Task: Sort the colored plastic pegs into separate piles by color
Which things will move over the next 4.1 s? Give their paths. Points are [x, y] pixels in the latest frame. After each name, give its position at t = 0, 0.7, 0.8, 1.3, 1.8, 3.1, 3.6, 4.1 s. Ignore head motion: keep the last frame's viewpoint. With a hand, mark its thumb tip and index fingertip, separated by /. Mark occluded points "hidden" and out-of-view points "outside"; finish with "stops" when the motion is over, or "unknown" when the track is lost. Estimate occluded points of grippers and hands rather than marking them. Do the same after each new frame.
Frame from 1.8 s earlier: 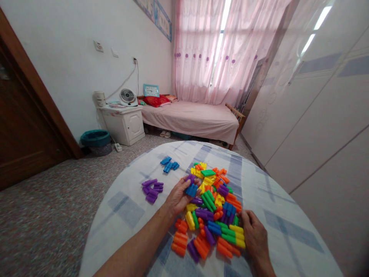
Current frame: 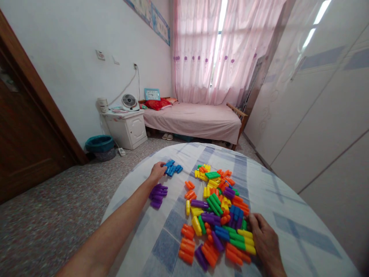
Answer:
purple peg block: [199, 205] [203, 204] [204, 203] [210, 214] [209, 213] [146, 190] [147, 187] [144, 192]
left hand: [169, 168]/[168, 165] [202, 208]/[205, 202] [201, 207]/[205, 201] [207, 223]/[211, 216] [209, 221]/[213, 212] [152, 188]/[146, 182] [159, 195]/[154, 181] [184, 215]/[190, 208]

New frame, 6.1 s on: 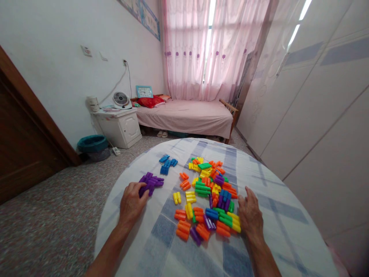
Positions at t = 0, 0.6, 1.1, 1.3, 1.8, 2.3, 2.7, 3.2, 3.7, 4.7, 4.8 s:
left hand: [148, 189]/[147, 185] [145, 191]/[145, 184] [154, 195]/[159, 188] [158, 198]/[163, 193] [160, 199]/[165, 194] [178, 223]/[185, 212] [179, 219]/[185, 212] [191, 188]/[190, 178] [185, 168]/[187, 166] [188, 167]/[192, 171] [188, 168]/[192, 170]
right hand: [241, 196]/[245, 187] [243, 205]/[237, 196] [240, 200]/[237, 194] [239, 200]/[236, 196] [239, 200]/[237, 194] [239, 200]/[236, 196] [239, 200]/[237, 195] [238, 199]/[233, 197] [238, 201]/[236, 196] [213, 176]/[213, 170] [212, 178]/[211, 171]

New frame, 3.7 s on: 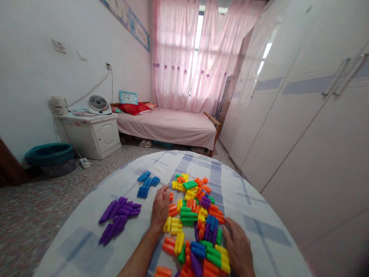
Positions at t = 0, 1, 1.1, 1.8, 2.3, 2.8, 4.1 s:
blue peg block: hidden [202, 195] [200, 195] [221, 193] [232, 202] [230, 200] [230, 200]
blue peg block: hidden hidden hidden [210, 226] [210, 226] [210, 226] [224, 193]
left hand: [168, 189]/[170, 186] [171, 188]/[175, 191] [171, 188]/[176, 191] [175, 192]/[178, 191] [175, 192]/[177, 191] [175, 192]/[177, 191] [184, 200]/[183, 190]
right hand: [225, 227]/[223, 219] [198, 197]/[199, 189] [198, 200]/[196, 190] [223, 189]/[224, 189] [235, 198]/[233, 197] [215, 219]/[214, 210] [222, 191]/[225, 187]

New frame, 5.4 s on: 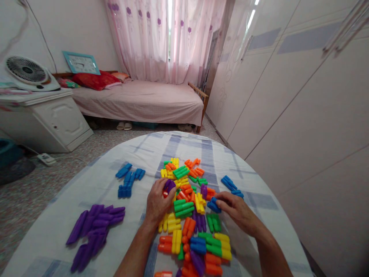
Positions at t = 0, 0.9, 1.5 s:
blue peg block: [214, 205] [237, 198] [238, 198]
right hand: [218, 200]/[213, 201] [243, 184]/[242, 180] [210, 191]/[206, 188]

